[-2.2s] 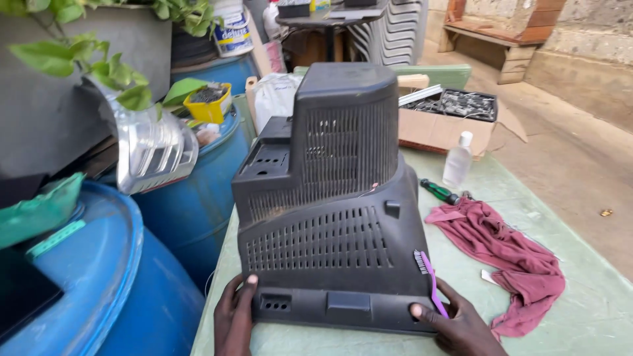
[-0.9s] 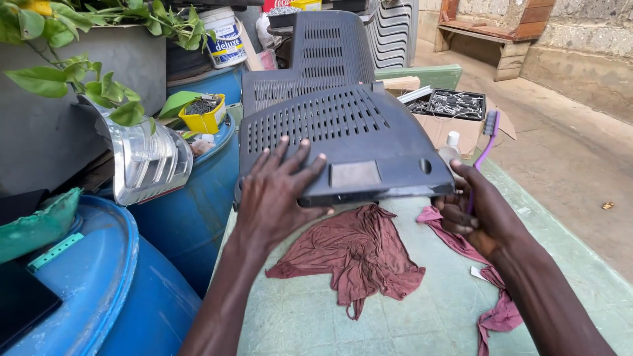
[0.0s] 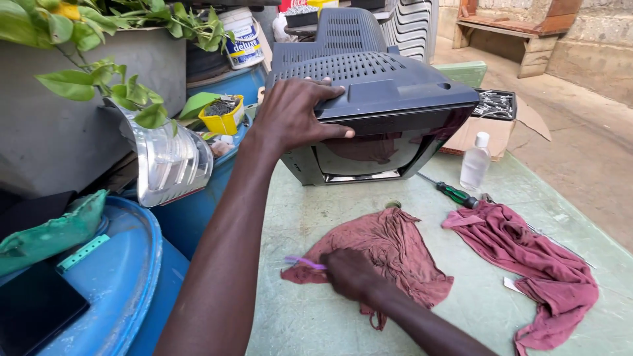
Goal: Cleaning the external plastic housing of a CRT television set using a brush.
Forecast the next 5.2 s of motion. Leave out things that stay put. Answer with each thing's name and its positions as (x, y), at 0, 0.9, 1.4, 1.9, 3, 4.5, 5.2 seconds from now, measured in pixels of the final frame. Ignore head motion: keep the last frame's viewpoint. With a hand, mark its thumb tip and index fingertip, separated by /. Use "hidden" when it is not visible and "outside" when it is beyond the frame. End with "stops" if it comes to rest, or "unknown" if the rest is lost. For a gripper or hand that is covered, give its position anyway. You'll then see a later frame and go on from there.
black CRT television: (364, 99) (366, 98) (367, 102) (366, 101) (359, 97) (362, 89) (357, 203)
purple toothbrush: (311, 263) (382, 186) (397, 302) (345, 354) (286, 207) (518, 210) (483, 224)
stained reddish cloth: (381, 257) (346, 268) (345, 269) (362, 272) (357, 267) (261, 305) (261, 305)
left hand: (348, 142)/(336, 90) (348, 134)/(334, 84) (349, 135)/(335, 84) (348, 134)/(333, 83) (347, 132)/(331, 81) (350, 173)/(339, 109) (356, 328)/(352, 283)
right hand: (322, 277)/(322, 272) (398, 199)/(399, 197) (420, 297)/(413, 290) (369, 346)/(359, 337) (305, 219)/(295, 209) (487, 232)/(465, 218) (464, 235)/(451, 218)

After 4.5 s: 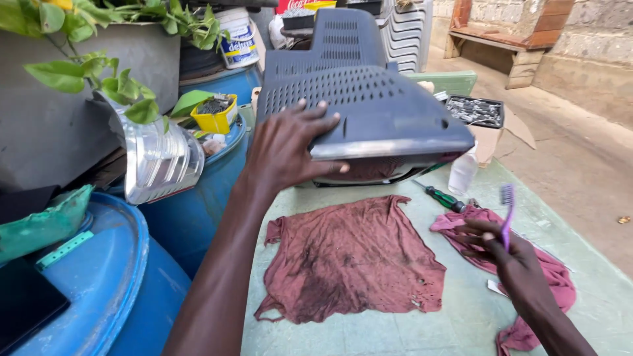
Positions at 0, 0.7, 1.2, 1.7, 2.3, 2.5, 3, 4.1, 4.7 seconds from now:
black CRT television: (356, 104) (352, 212) (347, 215) (345, 213) (342, 227) (347, 224) (349, 210) (353, 202) (348, 207)
purple toothbrush: (507, 220) (474, 233) (465, 231) (475, 253) (453, 239) (460, 214) (498, 221) (466, 218) (491, 197)
left hand: (346, 183)/(335, 122) (351, 337)/(348, 291) (354, 322)/(359, 294) (256, 230)/(255, 210) (269, 202)/(286, 195) (299, 225)/(301, 207) (256, 219)/(240, 180) (291, 270)/(279, 247) (325, 301)/(302, 263)
right hand: (478, 241)/(457, 227) (456, 244)/(443, 227) (445, 241)/(435, 227) (450, 261)/(446, 240) (458, 258)/(454, 221) (462, 229)/(461, 210) (474, 230)/(459, 221) (449, 224)/(440, 220) (470, 202)/(457, 207)

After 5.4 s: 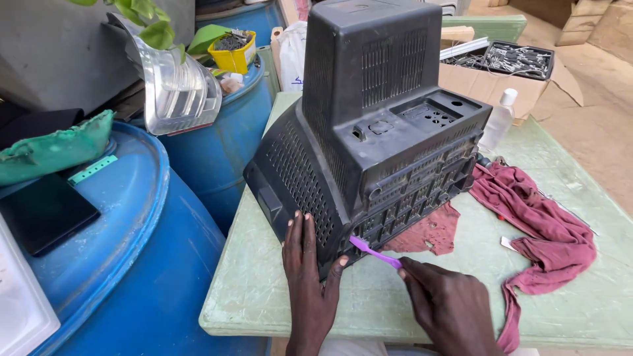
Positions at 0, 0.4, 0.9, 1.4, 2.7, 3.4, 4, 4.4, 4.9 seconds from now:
purple toothbrush: (381, 255) (430, 251) (386, 253) (397, 264) (381, 271) (381, 277) (392, 266) (389, 276) (397, 263)
right hand: (409, 276)/(406, 259) (439, 278)/(443, 265) (412, 271)/(415, 265) (416, 273)/(416, 264) (406, 302)/(392, 269) (406, 300)/(397, 278) (406, 301)/(397, 275) (410, 301)/(404, 285) (412, 294)/(408, 272)

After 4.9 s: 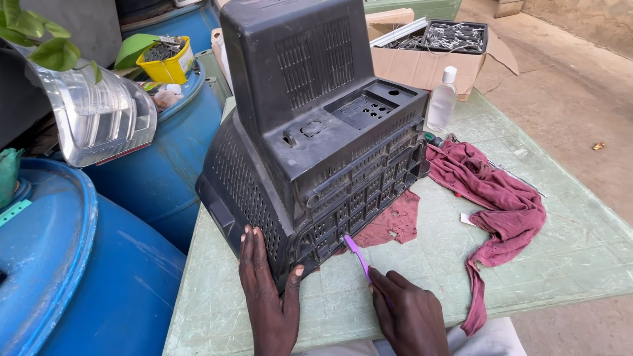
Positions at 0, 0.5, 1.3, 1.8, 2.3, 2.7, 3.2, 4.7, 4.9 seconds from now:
purple toothbrush: (360, 259) (384, 223) (366, 221) (350, 226) (351, 229) (415, 217) (388, 240) (424, 231) (409, 226)
right hand: (378, 288)/(372, 265) (405, 235)/(408, 229) (392, 217)/(388, 200) (376, 230)/(368, 213) (381, 224)/(373, 212) (440, 223)/(442, 209) (406, 256)/(408, 255) (434, 250)/(435, 245) (429, 252)/(423, 230)

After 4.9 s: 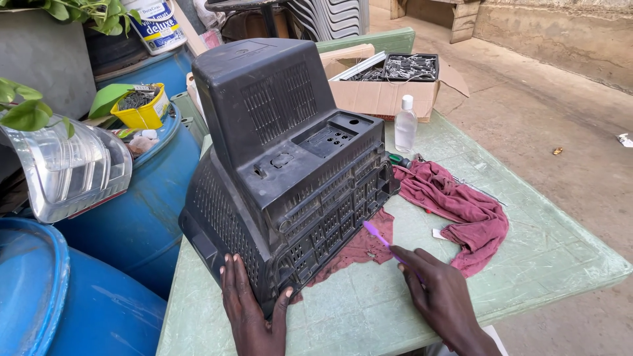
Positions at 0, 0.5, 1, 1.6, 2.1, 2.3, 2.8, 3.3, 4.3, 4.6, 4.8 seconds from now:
purple toothbrush: (386, 243) (382, 240) (391, 229) (394, 227) (401, 226) (385, 230) (376, 233) (393, 230) (381, 190) (391, 199) (386, 206)
right hand: (406, 266)/(399, 245) (414, 262)/(392, 244) (416, 259)/(401, 241) (410, 245)/(399, 231) (415, 247)/(408, 231) (395, 248)/(390, 231) (386, 261)/(379, 242) (396, 247)/(386, 231) (392, 220)/(390, 195) (402, 224)/(390, 206) (387, 213)/(385, 193)

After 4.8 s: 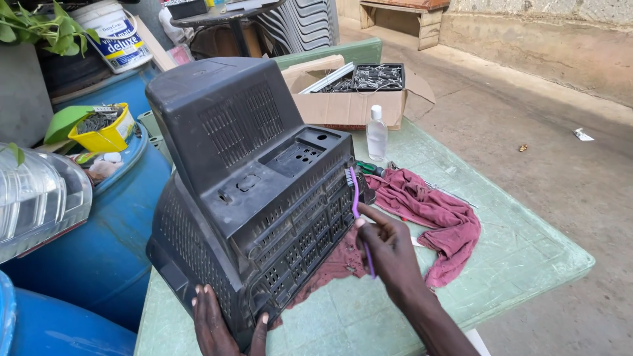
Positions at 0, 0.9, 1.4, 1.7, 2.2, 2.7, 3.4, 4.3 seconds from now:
purple toothbrush: (358, 216) (321, 251) (324, 260) (337, 234) (327, 216) (310, 217) (342, 211) (319, 238)
left hand: (264, 313)/(207, 289) (266, 312)/(210, 287) (267, 310)/(213, 284) (269, 311)/(213, 284) (268, 310)/(213, 283) (266, 309)/(210, 281) (266, 311)/(210, 280) (277, 315)/(204, 278)
right hand: (360, 223)/(357, 203) (327, 235)/(320, 261) (335, 243)/(332, 275) (342, 238)/(339, 271) (339, 215)/(351, 221) (325, 209)/(347, 200) (351, 211)/(366, 205) (327, 241)/(340, 237)

